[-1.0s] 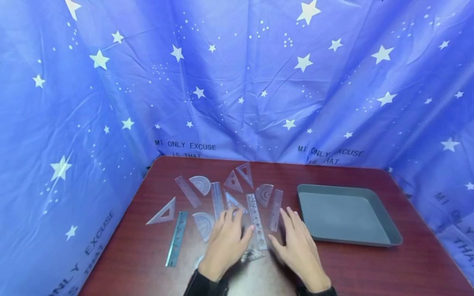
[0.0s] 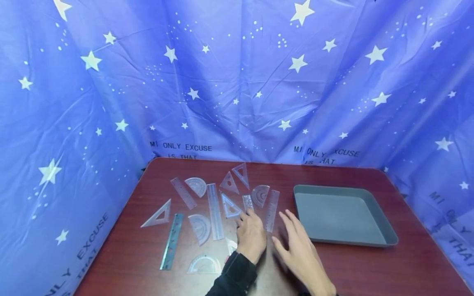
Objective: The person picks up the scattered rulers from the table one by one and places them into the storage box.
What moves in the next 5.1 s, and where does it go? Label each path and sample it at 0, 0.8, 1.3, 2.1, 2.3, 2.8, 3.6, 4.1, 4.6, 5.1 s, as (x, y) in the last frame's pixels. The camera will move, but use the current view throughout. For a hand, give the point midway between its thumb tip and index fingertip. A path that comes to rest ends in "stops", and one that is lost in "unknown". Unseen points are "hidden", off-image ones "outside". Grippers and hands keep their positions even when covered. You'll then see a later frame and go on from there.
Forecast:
clear patterned straight ruler: (251, 214) (249, 214) (247, 211) (264, 210) (265, 210) (264, 211) (308, 183) (325, 191) (325, 203) (323, 199)
left hand: (256, 221) (257, 224) (254, 223) (267, 218) (269, 223) (269, 230) (257, 225) (246, 225) stops
right hand: (281, 226) (282, 227) (283, 225) (273, 206) (273, 208) (272, 210) (311, 181) (329, 193) (325, 202) (323, 199)

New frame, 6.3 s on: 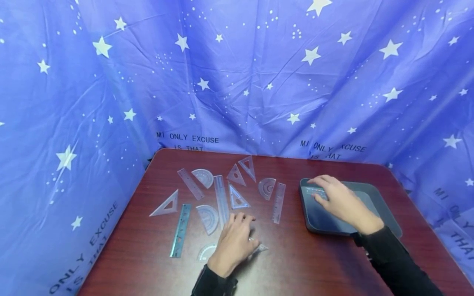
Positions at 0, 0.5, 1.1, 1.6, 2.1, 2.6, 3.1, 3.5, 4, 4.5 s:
clear triangle set square: (257, 247) (257, 247) (265, 243) (264, 243) (266, 240) (266, 230) (270, 222) (272, 222) (276, 225) (293, 225)
left hand: (260, 231) (258, 244) (255, 246) (257, 247) (261, 242) (263, 227) (268, 220) (272, 222) (276, 225) (267, 231)
right hand: (314, 189) (296, 217) (283, 232) (283, 233) (285, 232) (282, 228) (273, 227) (274, 226) (281, 227) (301, 218)

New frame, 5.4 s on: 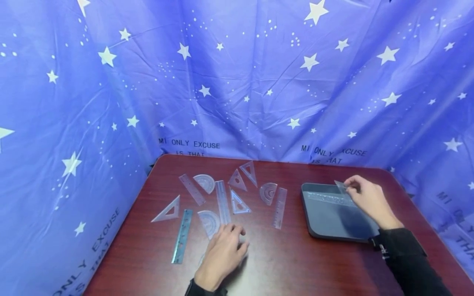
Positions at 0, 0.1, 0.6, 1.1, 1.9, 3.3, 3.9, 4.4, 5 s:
clear triangle set square: (345, 191) (347, 193) (355, 213) (354, 215) stops
clear protractor: (220, 261) (221, 261) (225, 262) (223, 261) (224, 264) (249, 232) (258, 230) (261, 229) (284, 227)
left hand: (249, 241) (248, 242) (236, 261) (226, 264) (224, 269) (251, 228) (260, 227) (260, 228) (256, 233)
right hand: (351, 187) (354, 189) (351, 205) (352, 209) (334, 199) (256, 230) (262, 227) (265, 227) (286, 219)

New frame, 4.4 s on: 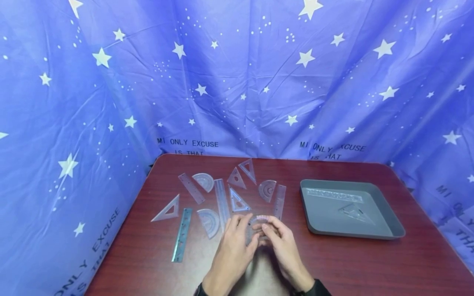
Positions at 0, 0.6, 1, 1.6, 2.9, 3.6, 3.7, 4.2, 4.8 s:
clear protractor: (258, 227) (281, 224) (310, 198) (336, 182) (334, 194) (338, 197) stops
left hand: (258, 225) (254, 230) (252, 236) (253, 239) (249, 236) (206, 224) (199, 225) (190, 233) (190, 237)
right hand: (263, 224) (284, 216) (313, 195) (334, 182) (342, 196) (326, 189) (320, 191) (296, 216) (292, 234)

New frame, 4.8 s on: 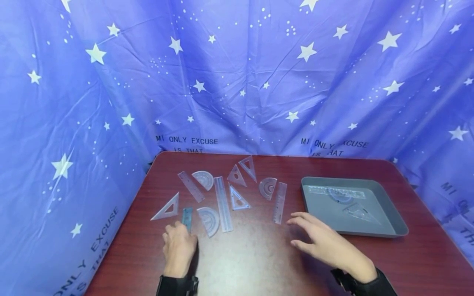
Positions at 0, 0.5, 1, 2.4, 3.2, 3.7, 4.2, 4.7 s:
teal straight ruler: (186, 227) (191, 224) (214, 217) (264, 226) (308, 202) (334, 187) (345, 202) (342, 208)
left hand: (189, 236) (193, 228) (214, 222) (268, 232) (256, 237) (254, 239) stops
right hand: (292, 233) (290, 235) (282, 228) (271, 222) (311, 194) (337, 187) (345, 203) (342, 207)

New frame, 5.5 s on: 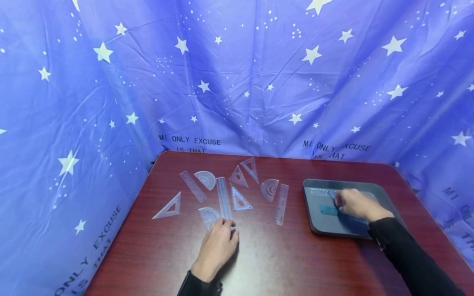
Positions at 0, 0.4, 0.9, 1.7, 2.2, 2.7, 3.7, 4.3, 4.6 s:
frosted clear protractor: (208, 216) (208, 216) (214, 223) (216, 224) (216, 225) (218, 225) (246, 226) (266, 226) (271, 227)
left hand: (239, 229) (224, 222) (215, 222) (213, 225) (213, 226) (213, 230) (243, 226) (264, 227) (268, 227)
right hand: (345, 208) (336, 207) (332, 217) (319, 229) (313, 236) (310, 239) (275, 236) (272, 227) (274, 225)

